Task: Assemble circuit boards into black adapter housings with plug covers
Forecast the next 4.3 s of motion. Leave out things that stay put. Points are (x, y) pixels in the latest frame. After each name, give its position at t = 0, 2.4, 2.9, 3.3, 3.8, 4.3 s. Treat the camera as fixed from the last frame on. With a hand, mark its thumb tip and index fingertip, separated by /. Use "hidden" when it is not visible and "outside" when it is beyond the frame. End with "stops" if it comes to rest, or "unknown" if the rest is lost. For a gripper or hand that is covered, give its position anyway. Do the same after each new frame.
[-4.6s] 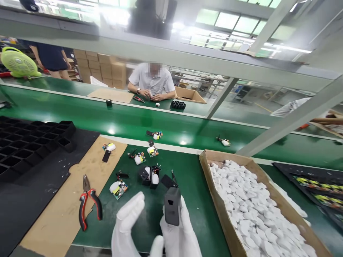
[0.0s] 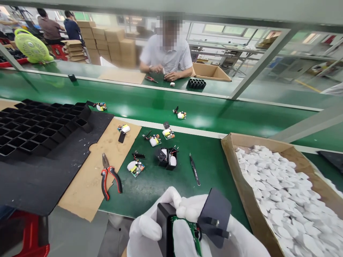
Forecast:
black adapter housing: (167, 228) hidden hidden (190, 194) (181, 196) (182, 199)
circuit board with plug cover: hidden hidden hidden (179, 172) (185, 194) (186, 197)

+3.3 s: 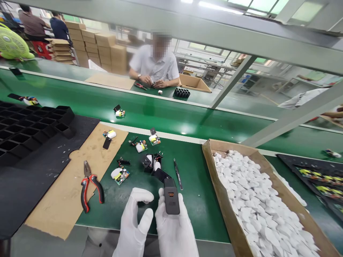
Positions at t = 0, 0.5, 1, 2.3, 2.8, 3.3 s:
black adapter housing: (171, 197) (164, 200) (164, 203) hidden hidden hidden
circuit board with plug cover: (162, 176) (168, 198) (168, 200) hidden hidden hidden
left hand: (148, 206)/(149, 201) (163, 207)/(160, 183) (167, 210)/(166, 188) unknown
right hand: (180, 198)/(164, 188) (174, 198)/(177, 181) (168, 188)/(167, 192) unknown

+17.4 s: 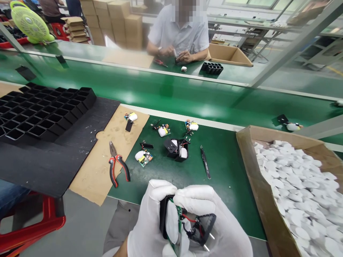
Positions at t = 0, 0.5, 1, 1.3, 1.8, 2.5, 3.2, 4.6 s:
black adapter housing: hidden (165, 217) (168, 219) (170, 221) (170, 206) (197, 194) hidden (198, 197)
circuit board with plug cover: (177, 225) (176, 223) (174, 216) (173, 221) (175, 205) (205, 170) hidden (194, 187)
right hand: (161, 235)/(175, 204) (162, 230)/(176, 200) (166, 221)/(174, 204) (188, 195)/(180, 199) (168, 225)/(173, 211) (204, 189)/(200, 180) unknown

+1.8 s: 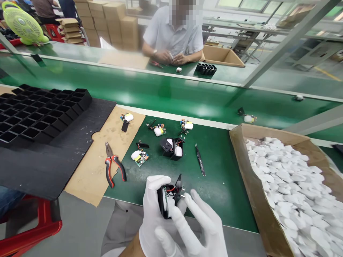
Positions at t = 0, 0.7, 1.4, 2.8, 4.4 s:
black adapter housing: (165, 202) (191, 190) hidden (193, 193) (206, 180)
circuit board with plug cover: (170, 201) (199, 166) hidden (189, 184) (220, 168)
left hand: (178, 197)/(169, 181) (190, 200)/(179, 183) (161, 186)/(157, 173) (164, 183)/(163, 177) (169, 185)/(168, 179)
right hand: (164, 222)/(168, 207) (198, 185)/(195, 177) unknown

